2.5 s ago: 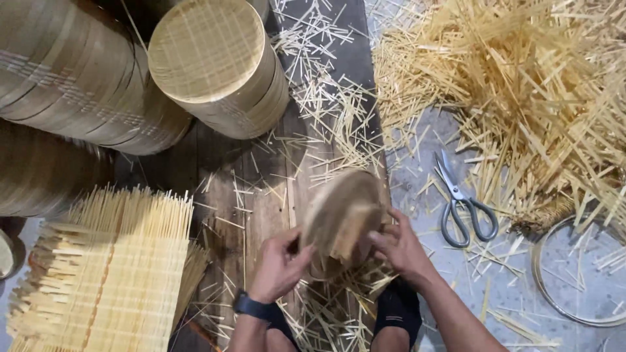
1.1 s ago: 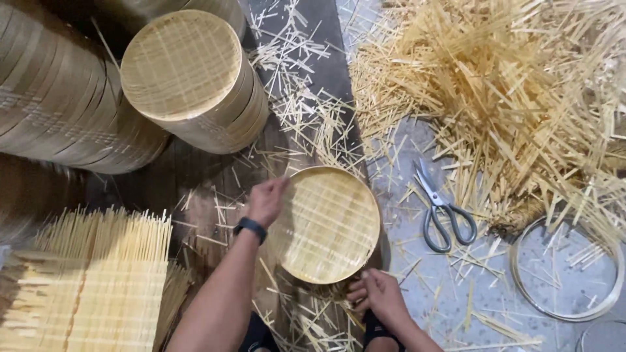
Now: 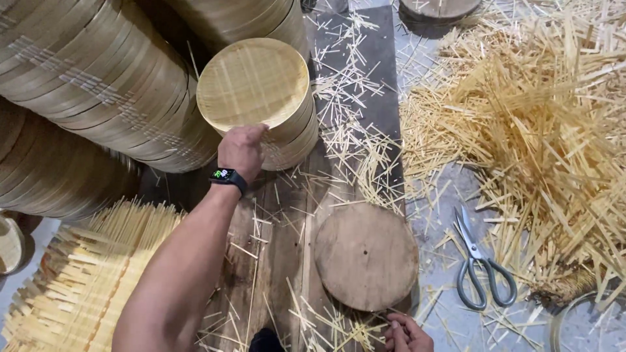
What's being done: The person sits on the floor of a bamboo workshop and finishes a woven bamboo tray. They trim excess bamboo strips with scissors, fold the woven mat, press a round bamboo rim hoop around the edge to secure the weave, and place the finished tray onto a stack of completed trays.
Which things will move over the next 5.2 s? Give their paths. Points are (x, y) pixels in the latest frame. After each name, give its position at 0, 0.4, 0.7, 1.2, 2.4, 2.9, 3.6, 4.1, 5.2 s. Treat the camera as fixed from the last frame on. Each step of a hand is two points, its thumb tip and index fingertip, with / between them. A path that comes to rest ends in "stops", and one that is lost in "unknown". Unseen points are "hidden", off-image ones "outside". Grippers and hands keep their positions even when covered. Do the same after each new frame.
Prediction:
round woven bamboo tray: (253, 85) (261, 98) stops
woven bamboo mat with brown stripe: (93, 284) (93, 284) (114, 300) (244, 286) (374, 248) (377, 246) (381, 249) (382, 253) (377, 268)
bamboo rim hoop: (622, 347) (622, 347) (622, 347) (622, 347) (622, 347) (622, 347) outside outside (398, 330)
left hand: (256, 141)/(266, 127) (256, 180)/(232, 141) (203, 308)/(158, 274) (265, 338)/(280, 282) (337, 269)/(320, 247) (362, 309)/(375, 263) (368, 302)/(379, 265) (366, 302)/(379, 263) (319, 232)/(341, 232)
right hand: (395, 324)/(391, 318) (399, 322)/(395, 316) (392, 315)/(389, 307) (417, 304)/(405, 303) (410, 281)/(421, 268) (409, 279)/(422, 260) outside outside (527, 233)/(485, 230)

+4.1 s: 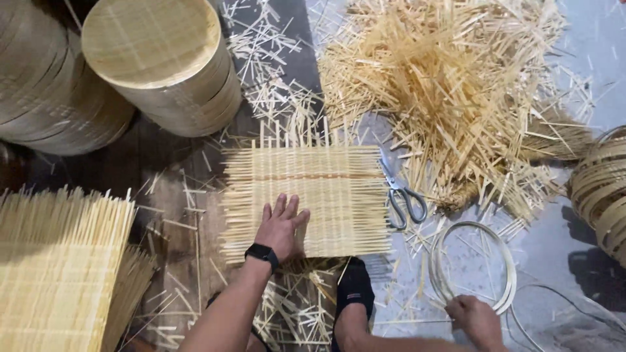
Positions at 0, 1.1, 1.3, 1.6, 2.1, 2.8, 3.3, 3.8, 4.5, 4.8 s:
woven bamboo mat with brown stripe: (305, 200) (298, 207) (298, 207) (298, 207) (298, 207) (298, 207) (298, 207) (298, 207) (305, 172) (295, 174)
bamboo rim hoop: (473, 268) (310, 214) (298, 194) (306, 239) (296, 209) (291, 202) (296, 207) (299, 217) (302, 177) (294, 173)
left hand: (299, 250)/(306, 212) (232, 179)/(256, 177) (224, 187)/(238, 185) (245, 178)/(244, 197) (230, 184)/(242, 198) (250, 210)/(244, 203) (252, 212)/(246, 208) (255, 218)/(252, 215) (298, 145)/(298, 144) (295, 161)/(296, 159)
right hand: (450, 308)/(454, 311) (406, 135)/(379, 146) (405, 153)/(373, 168) (385, 170)/(401, 203) (380, 171)/(376, 186) (344, 196)/(347, 187) (344, 197)/(348, 193) (349, 207)/(351, 203) (286, 248)/(283, 209) (302, 168)/(301, 150)

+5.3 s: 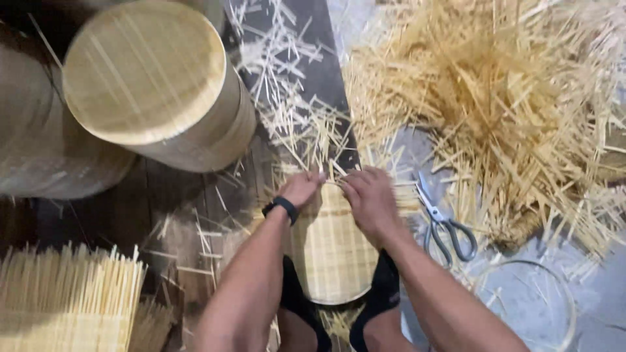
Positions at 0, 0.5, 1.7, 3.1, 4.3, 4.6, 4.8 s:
round wooden mold: hidden hidden (330, 252) (334, 270) (334, 266) (337, 269) (339, 271)
woven bamboo mat with brown stripe: (335, 240) (337, 241) (347, 284) (337, 288) (339, 282) (345, 287) (350, 288)
bamboo rim hoop: (335, 242) (336, 243) (330, 256) (330, 273) (330, 267) (335, 271) (338, 272)
metal scissors: (439, 222) (439, 222) (433, 208) (400, 250) (397, 235) (395, 229) (395, 229)
left hand: (324, 172)/(318, 180) (312, 178)/(305, 186) (290, 301)/(298, 285) (340, 281)/(321, 229) (364, 272)/(298, 243) (360, 285)/(318, 239) (354, 289)/(327, 237)
right hand: (343, 186)/(344, 182) (358, 181)/(363, 199) (441, 244)/(460, 220) (399, 272)/(422, 254) (409, 246)/(421, 230) (418, 239)/(418, 228) (404, 242)/(415, 228)

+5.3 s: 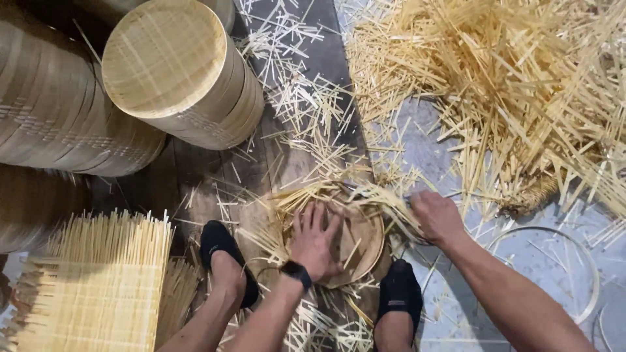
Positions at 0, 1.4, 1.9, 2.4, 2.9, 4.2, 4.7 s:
metal scissors: (399, 205) (401, 205) (395, 204) (390, 203) (382, 200) (385, 210) (461, 187)
left hand: (346, 273)/(343, 209) (338, 263)/(323, 212) (364, 245)/(334, 213) (359, 256)/(346, 218) (349, 272)/(352, 239) (345, 279)/(359, 236) (321, 196)/(316, 188)
right hand: (410, 215)/(419, 204) (418, 220)/(425, 207) (399, 217)/(411, 199) (400, 218)/(410, 195) (410, 218)/(409, 208) (411, 217)/(411, 208) (450, 206)/(491, 197)

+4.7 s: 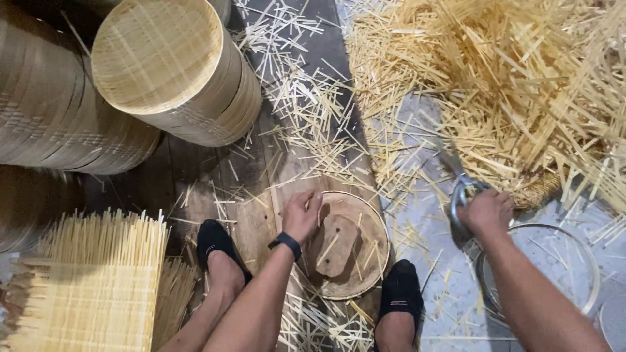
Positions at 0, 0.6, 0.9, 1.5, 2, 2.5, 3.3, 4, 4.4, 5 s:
round wooden mold: (340, 245) (350, 254) (345, 250) (346, 233) (339, 213) (369, 229) (383, 227) (345, 228) (325, 228) (325, 228)
woven bamboo mat with brown stripe: (340, 245) (350, 255) (345, 249) (346, 232) (337, 210) (355, 210) (311, 220) (338, 202) (155, 35) (154, 45)
bamboo rim hoop: (340, 245) (350, 255) (345, 249) (346, 232) (337, 210) (355, 212) (311, 220) (338, 202) (155, 35) (154, 45)
metal scissors: (462, 186) (446, 205) stops
left hand: (319, 197)/(313, 189) (344, 199)/(338, 198) (297, 241)/(293, 241) (312, 265)/(316, 263) (303, 245)/(283, 215) (322, 223)/(322, 206) (255, 187)/(257, 189) (338, 263)/(351, 248) (154, 116)/(175, 107) (159, 122)/(165, 101)
right hand: (450, 204)/(490, 195) (385, 237)/(390, 237) (390, 251)/(392, 251) (386, 256)/(381, 262) (377, 241)/(401, 211) (378, 232)/(377, 221) (389, 250)/(389, 232) (386, 260)/(381, 251) stops

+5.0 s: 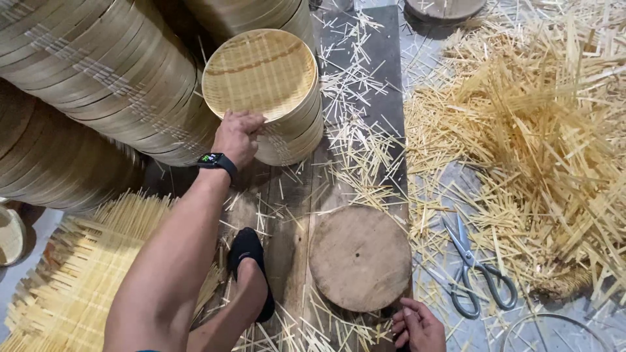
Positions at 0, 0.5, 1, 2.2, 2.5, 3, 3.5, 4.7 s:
plain woven bamboo mat: (93, 272) (93, 272) (118, 286) (115, 304) (119, 300) (122, 297) (369, 224) (367, 250)
left hand: (254, 133)/(264, 119) (255, 136)/(261, 123) (198, 310)/(161, 283) (182, 332)/(155, 299) (178, 328)/(156, 295) (215, 305)/(229, 287) (328, 305)/(365, 293) (335, 298)/(373, 273)
right hand: (406, 311)/(402, 302) (406, 311)/(401, 302) (412, 309)/(406, 300) (414, 309)/(407, 299) (415, 308)/(408, 298) (415, 302)/(408, 292) (497, 279)/(451, 271) (402, 286)/(422, 267)

